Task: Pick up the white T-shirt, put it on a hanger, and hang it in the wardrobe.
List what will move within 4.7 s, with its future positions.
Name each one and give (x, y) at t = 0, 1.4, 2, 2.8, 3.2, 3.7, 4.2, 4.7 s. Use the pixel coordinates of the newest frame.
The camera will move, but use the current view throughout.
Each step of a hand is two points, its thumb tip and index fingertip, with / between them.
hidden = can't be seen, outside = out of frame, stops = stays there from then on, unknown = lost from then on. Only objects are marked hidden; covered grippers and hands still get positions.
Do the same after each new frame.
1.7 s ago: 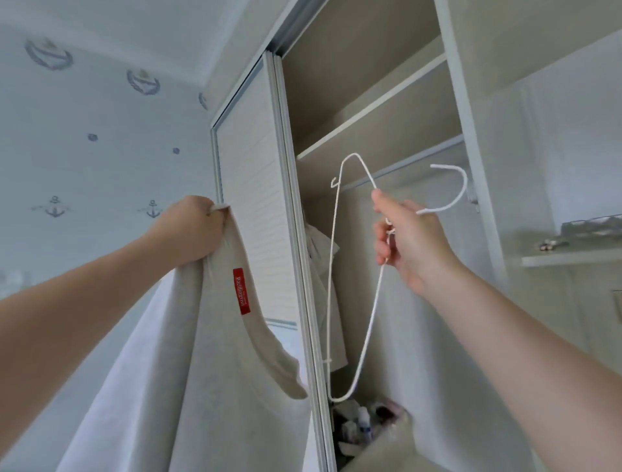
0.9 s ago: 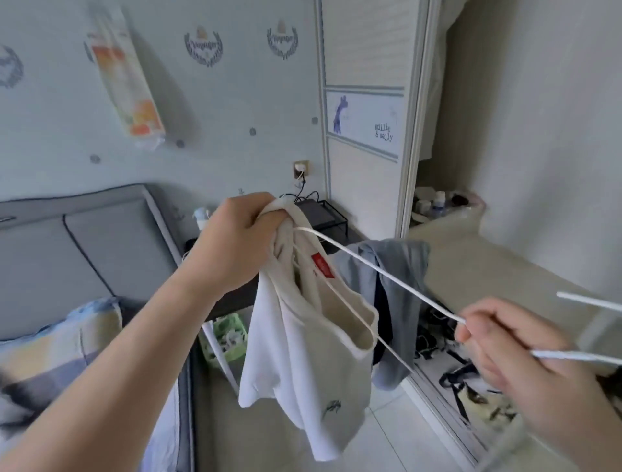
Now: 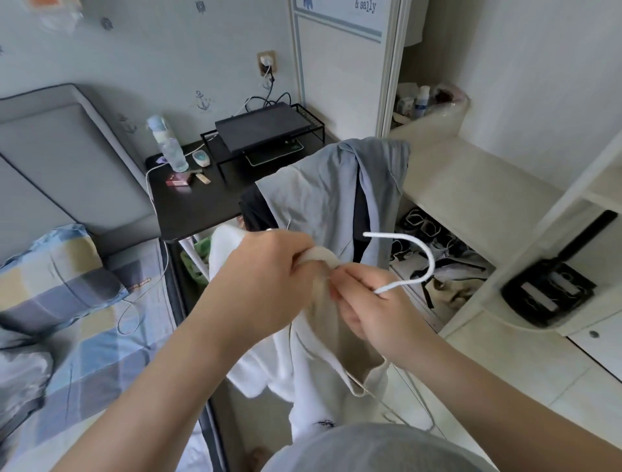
white T-shirt: (306, 360) (298, 355) (286, 348) (310, 352) (326, 323) (334, 336) (332, 338) (328, 352)
white wire hanger: (360, 292) (322, 238) (300, 244) (336, 275) (371, 253) (385, 266) (389, 263) (378, 288)
left hand: (319, 255)/(314, 272) (284, 267)/(283, 294) (266, 273)/(268, 298) (300, 295)/(286, 317) (260, 259)/(260, 274) (276, 262)/(268, 288) (242, 283)/(242, 270) (225, 274)/(233, 282)
right hand: (334, 274)/(342, 304) (325, 324)/(316, 287) (345, 327)/(347, 319) (347, 283)/(353, 294) (362, 255)/(374, 268) (363, 252)/(397, 277) (378, 254)/(410, 276) (360, 287)/(393, 303)

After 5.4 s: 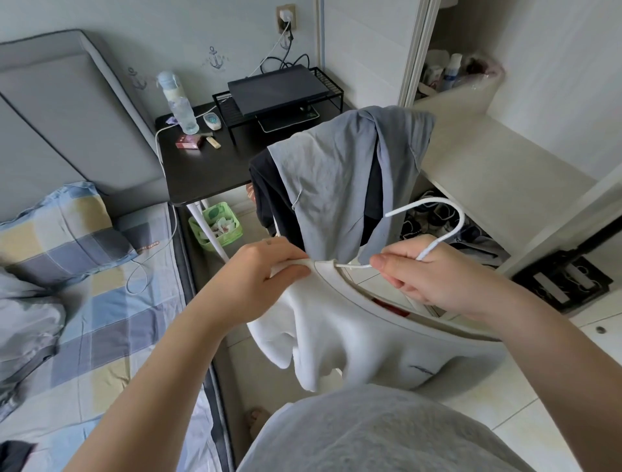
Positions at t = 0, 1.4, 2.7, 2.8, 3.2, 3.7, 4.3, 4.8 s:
white T-shirt: (350, 336) (321, 296) (327, 315) (327, 317) (331, 314) (344, 325) (404, 314) (523, 286)
white wire hanger: (394, 263) (313, 213) (323, 223) (326, 224) (341, 224) (372, 242) (454, 233) (612, 176)
left hand: (302, 265)/(310, 265) (236, 245)/(238, 241) (238, 245)/(244, 247) (238, 244)/(244, 244) (234, 252)/(244, 245) (256, 251)/(268, 252) (300, 236)/(313, 231) (423, 231)/(437, 221)
right hand: (371, 259)/(407, 281) (423, 224)/(421, 225) (407, 263)/(413, 265) (404, 267)/(418, 268) (423, 258)/(445, 269) (418, 272)/(431, 286) (509, 271)/(523, 293) outside

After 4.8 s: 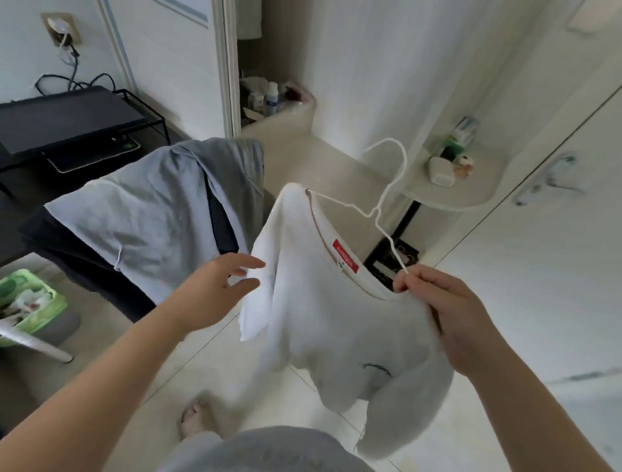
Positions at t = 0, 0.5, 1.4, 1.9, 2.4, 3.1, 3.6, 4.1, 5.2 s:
white T-shirt: (340, 321) (314, 210) outside outside outside outside outside outside outside
white wire hanger: (375, 212) (349, 55) outside outside outside outside outside outside outside
left hand: (255, 280)/(266, 266) (296, 148)/(309, 147) outside outside outside outside outside outside outside
right hand: (404, 278)/(399, 292) (334, 111)/(335, 114) outside outside outside outside outside outside outside

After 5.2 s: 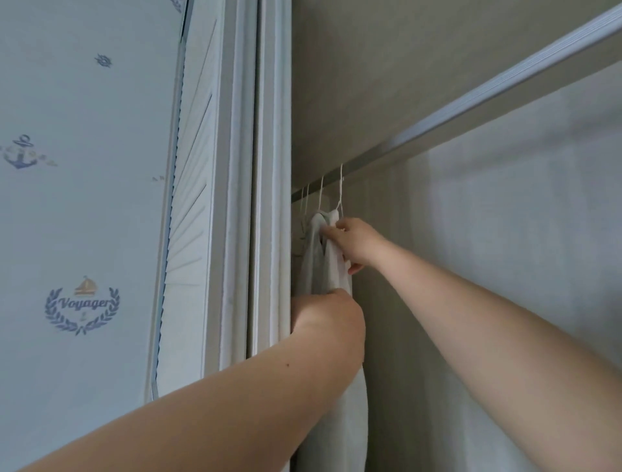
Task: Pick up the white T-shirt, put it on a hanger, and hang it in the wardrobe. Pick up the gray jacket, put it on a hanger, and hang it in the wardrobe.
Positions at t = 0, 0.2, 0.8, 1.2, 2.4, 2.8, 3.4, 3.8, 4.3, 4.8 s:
white T-shirt: (340, 399) (347, 434) hidden hidden hidden hidden hidden hidden hidden hidden
left hand: (330, 336)/(331, 312) (348, 347)/(343, 308) unknown
right hand: (324, 226)/(330, 237) (341, 228)/(347, 215) unknown

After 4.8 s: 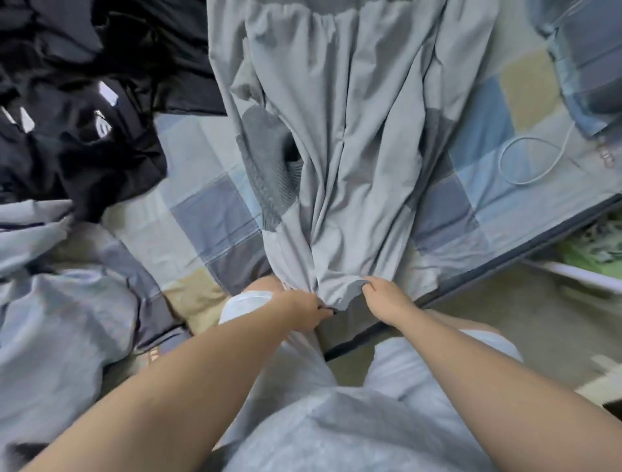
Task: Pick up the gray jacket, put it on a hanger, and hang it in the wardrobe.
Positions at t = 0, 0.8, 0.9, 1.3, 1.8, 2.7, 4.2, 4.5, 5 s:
gray jacket: (340, 156) (353, 138) (353, 136) (356, 136) (346, 200) outside outside hidden outside
left hand: (327, 310)/(314, 314) (287, 61)/(282, 31) (289, 60)/(281, 32) (297, 62)/(279, 31) (298, 160)/(292, 152) unknown
right hand: (367, 283)/(358, 278) (355, 27)/outside (359, 25)/outside (354, 20)/(364, 10) (368, 168)/(373, 174) unknown

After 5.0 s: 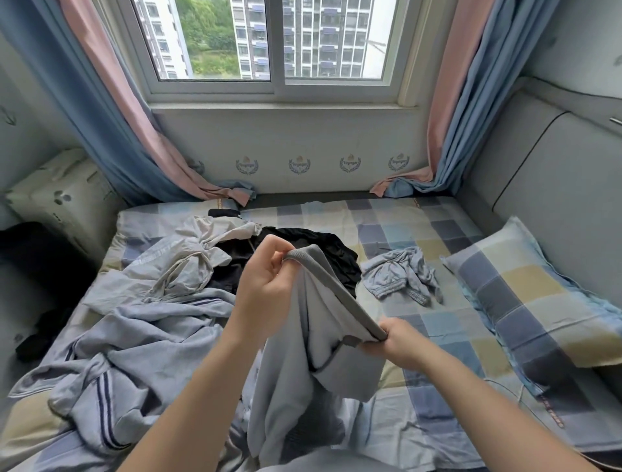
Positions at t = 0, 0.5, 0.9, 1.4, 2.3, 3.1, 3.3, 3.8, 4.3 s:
gray jacket: (306, 350) (318, 353) (349, 347) (334, 356) (315, 345) (333, 362) (335, 345) (313, 359) (331, 363)
left hand: (295, 255)/(294, 265) (299, 279)/(296, 273) (381, 360)/(363, 309) (333, 317)/(337, 318) (292, 225)/(317, 220) (363, 331)/(351, 315) (361, 317)/(351, 315) (313, 265)/(336, 268) (315, 279)/(319, 276)
right hand: (358, 346)/(369, 349) (369, 313)/(379, 324) (383, 263)/(367, 277) (379, 259)/(358, 266) (348, 343)/(347, 353) (367, 252)/(356, 272) (365, 237)/(354, 255) (340, 311)/(346, 267) (357, 291)/(348, 289)

